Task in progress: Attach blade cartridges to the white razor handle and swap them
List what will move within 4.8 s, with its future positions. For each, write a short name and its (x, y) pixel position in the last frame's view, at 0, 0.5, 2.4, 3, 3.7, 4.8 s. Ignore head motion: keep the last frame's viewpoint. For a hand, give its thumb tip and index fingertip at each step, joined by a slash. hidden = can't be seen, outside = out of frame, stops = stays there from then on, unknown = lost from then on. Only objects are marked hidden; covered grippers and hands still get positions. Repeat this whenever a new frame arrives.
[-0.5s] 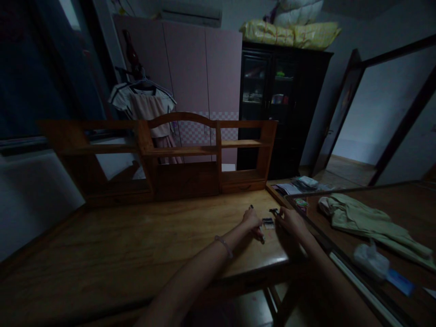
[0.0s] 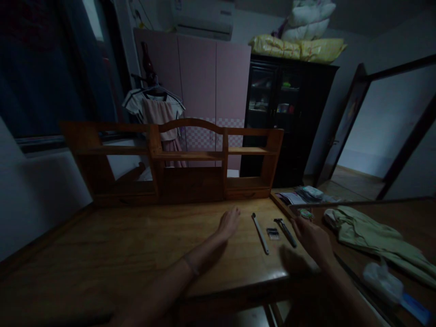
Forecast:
white toothbrush: (260, 233) (260, 233) (260, 233) (182, 229) (167, 238) (179, 218)
black and silver razor handle: (288, 235) (288, 235) (273, 232) (194, 228) (203, 213) (197, 216)
clear blade cartridge case: (273, 233) (273, 233) (266, 231) (187, 231) (179, 236) (179, 236)
dark razor blade cartridge: (278, 220) (278, 220) (264, 222) (233, 214) (197, 204) (189, 212)
left hand: (241, 214)/(241, 215) (160, 210)/(160, 214) (159, 220)/(163, 224) (160, 220)/(164, 224) (179, 224)/(186, 213) (181, 217)/(182, 215)
right hand: (294, 222)/(295, 225) (249, 260)/(249, 268) (271, 232)/(264, 224) (191, 236)/(182, 235) (204, 214)/(199, 202) (194, 218)/(196, 221)

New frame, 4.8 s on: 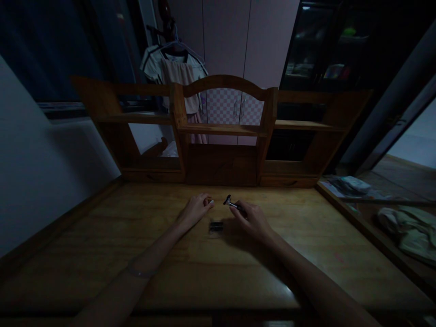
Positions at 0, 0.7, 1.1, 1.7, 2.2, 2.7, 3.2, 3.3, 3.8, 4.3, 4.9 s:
white toothbrush: (210, 203) (182, 239) (181, 241) (181, 242) hidden hidden hidden hidden hidden hidden hidden
left hand: (214, 203)/(214, 200) (211, 203)/(208, 203) (212, 203)/(210, 203) (212, 203)/(208, 203) (210, 203)/(206, 205) (210, 202)/(208, 202) (211, 202)/(207, 203) (210, 202)/(206, 203) (212, 195)/(207, 199) (226, 200)/(228, 200) (223, 203)/(227, 202)

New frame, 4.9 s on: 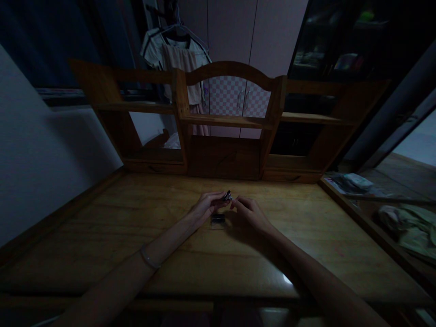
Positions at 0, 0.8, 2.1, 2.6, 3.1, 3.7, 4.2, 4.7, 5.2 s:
white toothbrush: hidden hidden (207, 198) (208, 198) (195, 212) (206, 180) (221, 188) stops
black and silver razor handle: (236, 202) (239, 200) (250, 194) (248, 194) (252, 191) (247, 194) (245, 192) (248, 190) (248, 193)
dark razor blade cartridge: (227, 196) (230, 196) (219, 227) stops
left hand: (226, 195)/(229, 194) (228, 194)/(232, 195) (220, 225)/(219, 221) (218, 224)/(218, 214) (195, 218)/(189, 215) (206, 183)/(208, 187) (217, 193)/(216, 199) (215, 192)/(212, 201) (217, 194)/(214, 204)
right hand: (235, 201)/(232, 209) (238, 199)/(241, 210) (250, 192)/(249, 202) (249, 193)/(248, 203) (251, 193)/(248, 195) (246, 198)/(244, 195) (243, 195)/(245, 202) (246, 195)/(247, 203) (247, 197)/(249, 206)

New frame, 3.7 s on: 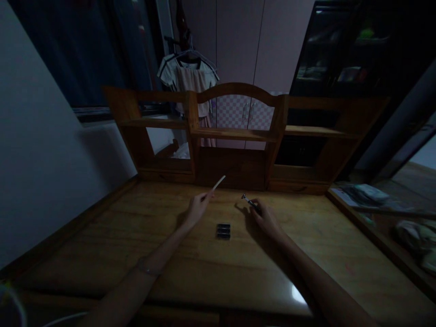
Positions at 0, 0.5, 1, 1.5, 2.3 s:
white toothbrush: (213, 190) (227, 198) stops
left hand: (213, 193)/(214, 197) (224, 204)/(222, 208) (222, 202)/(219, 211) stops
right hand: (252, 208)/(249, 205) (248, 206)/(250, 213) (252, 206)/(253, 214) (252, 208)/(254, 217) (253, 207)/(258, 215)

